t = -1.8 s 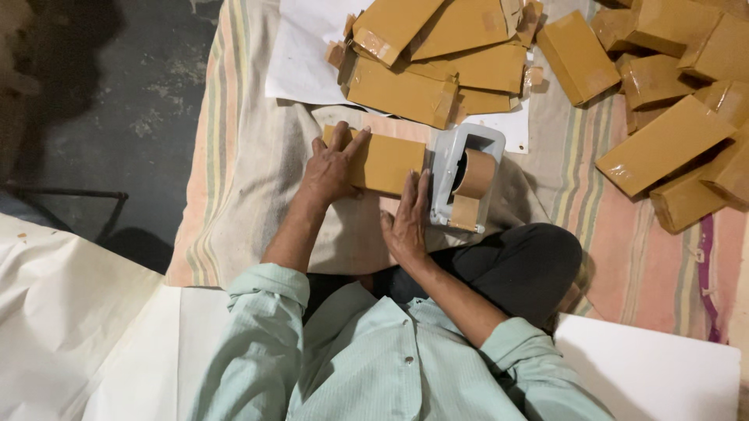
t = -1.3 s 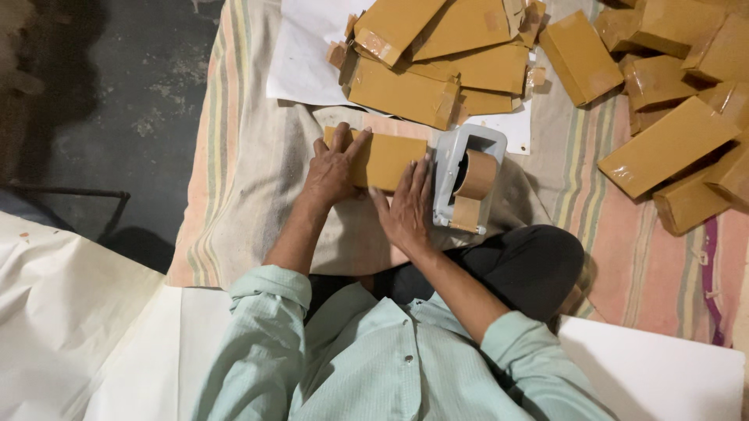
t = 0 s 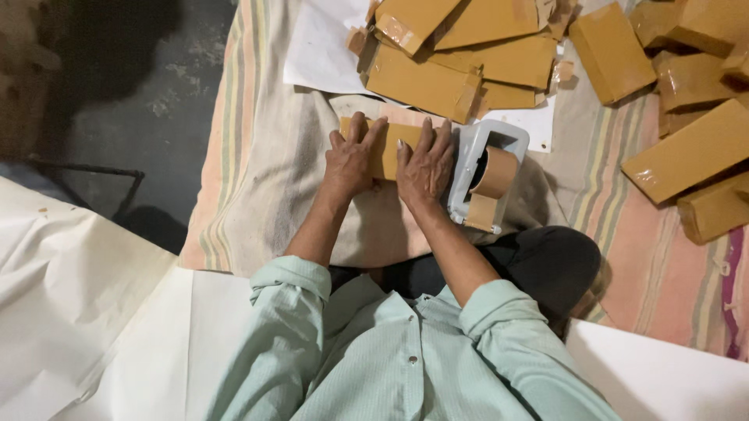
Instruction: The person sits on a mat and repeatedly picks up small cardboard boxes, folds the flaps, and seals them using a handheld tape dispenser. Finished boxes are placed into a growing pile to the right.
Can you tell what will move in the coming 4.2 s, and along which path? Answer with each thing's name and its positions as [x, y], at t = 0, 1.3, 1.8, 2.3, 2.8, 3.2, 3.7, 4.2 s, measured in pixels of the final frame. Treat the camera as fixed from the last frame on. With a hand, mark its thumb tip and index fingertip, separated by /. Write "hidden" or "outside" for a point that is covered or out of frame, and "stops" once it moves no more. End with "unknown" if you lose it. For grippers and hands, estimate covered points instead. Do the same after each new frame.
brown cardboard box: [393, 150] [370, 180] [372, 164] [398, 157] [484, 160] [633, 136] outside outside
left hand: [369, 188]/[382, 120] [329, 208]/[305, 162] [332, 203]/[296, 158] [342, 195]/[344, 183] [420, 192]/[418, 157] [439, 209]/[442, 184] [403, 206]/[405, 192] [378, 174]/[382, 161]
right hand: [398, 147]/[428, 122] [405, 216]/[405, 207] [413, 208]/[408, 201] [448, 204]/[440, 190] [540, 206]/[530, 197] [663, 205]/[666, 190] [562, 221]/[551, 215] [433, 249]/[427, 243]

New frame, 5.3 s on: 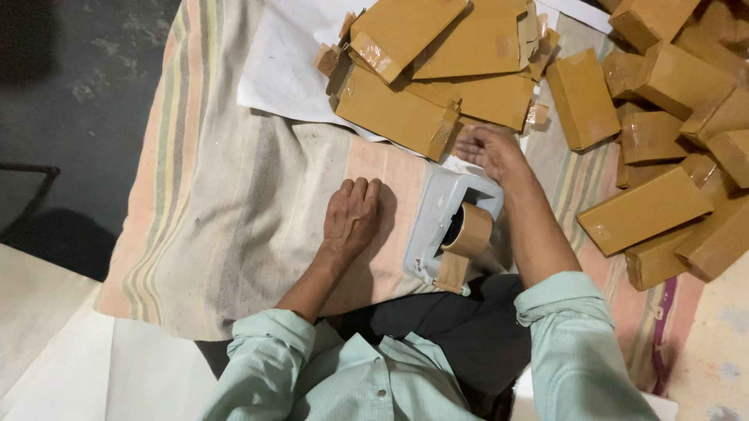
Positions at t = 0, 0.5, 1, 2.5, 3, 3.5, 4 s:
brown cardboard box: [394, 113] [394, 113] [390, 117] [348, 278] [354, 260] [354, 267] [360, 280]
left hand: [372, 201]/[375, 189] [369, 201]/[373, 187] [369, 200]/[372, 192] [332, 248]/[343, 225] [338, 215]/[328, 187] [346, 207]/[334, 199] [321, 212]/[331, 204]
right hand: [472, 128]/[468, 129] [458, 128]/[454, 127] [445, 135]/[453, 121] [334, 286]/[365, 229] [372, 226]/[396, 202] [368, 216]/[379, 190] [375, 211]/[376, 215]

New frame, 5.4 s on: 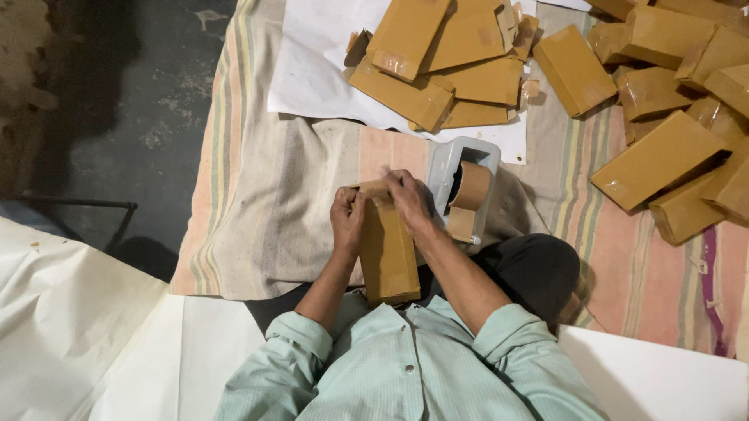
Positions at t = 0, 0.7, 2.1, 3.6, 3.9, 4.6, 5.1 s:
strip of brown tape: hidden hidden hidden hidden [465, 218] [458, 249] [455, 255]
left hand: [365, 192]/[359, 204] [370, 194]/[366, 197] [372, 192]/[368, 205] [421, 218]/[425, 207] [442, 236]/[449, 218] [443, 237]/[437, 240] [457, 238]/[443, 239]
right hand: [387, 170]/[386, 181] [384, 176]/[386, 181] [384, 192]/[385, 197] [469, 209]/[465, 214] [473, 209]/[472, 211] [466, 253]/[460, 256] [461, 259]/[457, 265]

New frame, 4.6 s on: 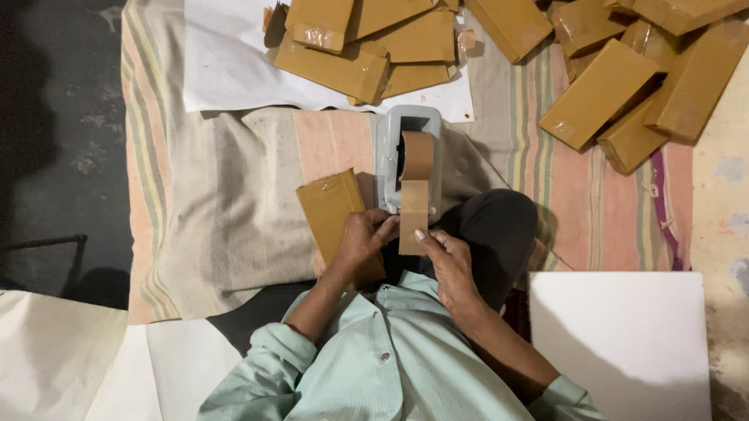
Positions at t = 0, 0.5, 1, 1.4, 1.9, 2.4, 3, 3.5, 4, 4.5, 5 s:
brown cardboard box: [337, 225] [337, 225] [337, 225] [337, 225] [344, 232] [344, 240] [356, 258] [360, 263] stops
strip of brown tape: [413, 232] [411, 238] [411, 232] [404, 238] [352, 223] [326, 216] [329, 224] [345, 235] [347, 234] [357, 237] [354, 239]
left hand: [397, 221]/[392, 225] [410, 221]/[398, 223] [413, 220]/[400, 228] [406, 228]/[399, 227] [344, 214]/[338, 206] [318, 208]/[312, 205] [317, 213]/[313, 226] [332, 228]/[332, 233] [337, 228]/[334, 226] [350, 238]/[347, 231] [341, 239]/[333, 220]
right hand: [421, 235]/[416, 239] [417, 241]/[415, 248] [414, 233]/[412, 243] [408, 242]/[402, 245] [361, 226]/[368, 214] [335, 224]/[348, 213] [347, 230]/[353, 217] [358, 239]/[372, 230] [358, 238]/[375, 232] [354, 251]/[363, 229] [353, 264]/[364, 232]

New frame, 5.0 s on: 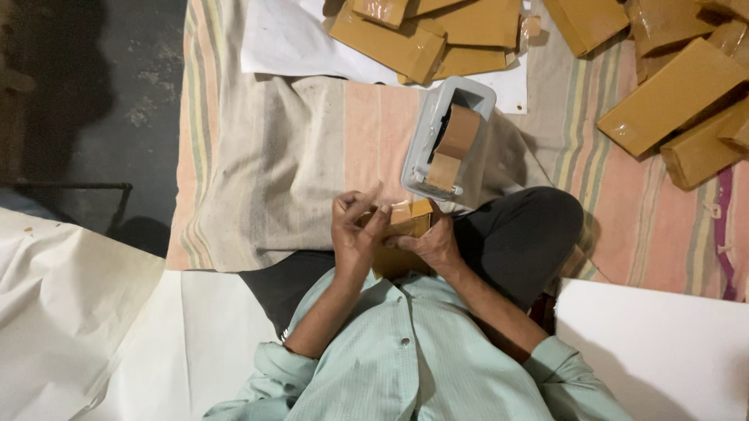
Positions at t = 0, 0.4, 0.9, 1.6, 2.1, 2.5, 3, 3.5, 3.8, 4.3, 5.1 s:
brown cardboard box: [403, 239] [405, 241] [405, 244] [357, 218] [357, 220] [359, 243] [360, 233] [358, 230] [355, 232] [354, 231] [349, 240]
left hand: [388, 209]/[381, 190] [388, 214]/[385, 186] [415, 237]/[413, 210] [322, 179]/[316, 161] [309, 195]/[306, 195] [363, 177]/[366, 177] [360, 175]/[363, 178] [337, 168]/[347, 166] [330, 166]/[338, 167] [354, 169]/[344, 137] [378, 168]/[361, 174]
right hand: [393, 238]/[407, 209] [407, 213]/[409, 217] [423, 211]/[410, 214] [447, 218]/[430, 204] [390, 211]/[400, 173] [389, 221]/[384, 197] [385, 210]/[403, 155] [404, 189]/[395, 187] [392, 180]/[384, 183] [368, 193]/[366, 185] [373, 207]/[384, 171]

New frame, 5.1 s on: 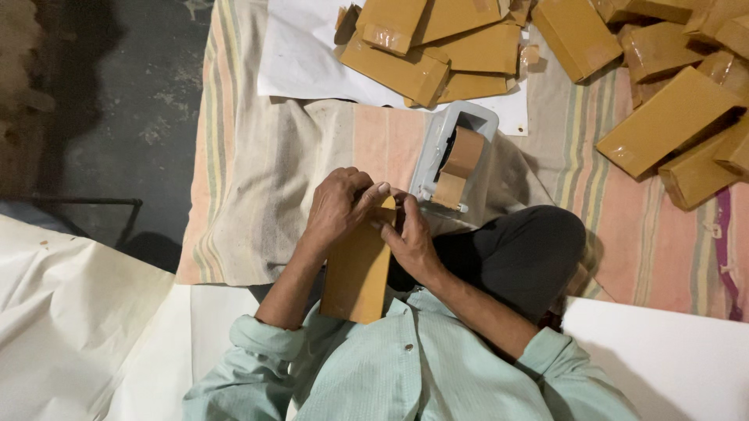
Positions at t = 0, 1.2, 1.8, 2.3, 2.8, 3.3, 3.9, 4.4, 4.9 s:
brown cardboard box: [357, 256] [354, 257] [357, 262] [365, 264] [351, 183] [349, 168] [348, 161] stops
left hand: [386, 186]/[370, 192] [378, 182]/[358, 197] [377, 191]/[359, 201] [366, 200]/[364, 202] [285, 177]/[260, 158] [319, 169]/[290, 158] [336, 152]/[320, 137] [353, 211]/[336, 135] [351, 189]/[345, 123]
right hand: [380, 224]/[391, 190] [369, 234]/[383, 196] [373, 233]/[382, 203] [386, 227]/[389, 211] [400, 176]/[410, 169] [360, 181]/[387, 145] [350, 160]/[364, 128] [348, 159]/[360, 120] [337, 166]/[354, 124]

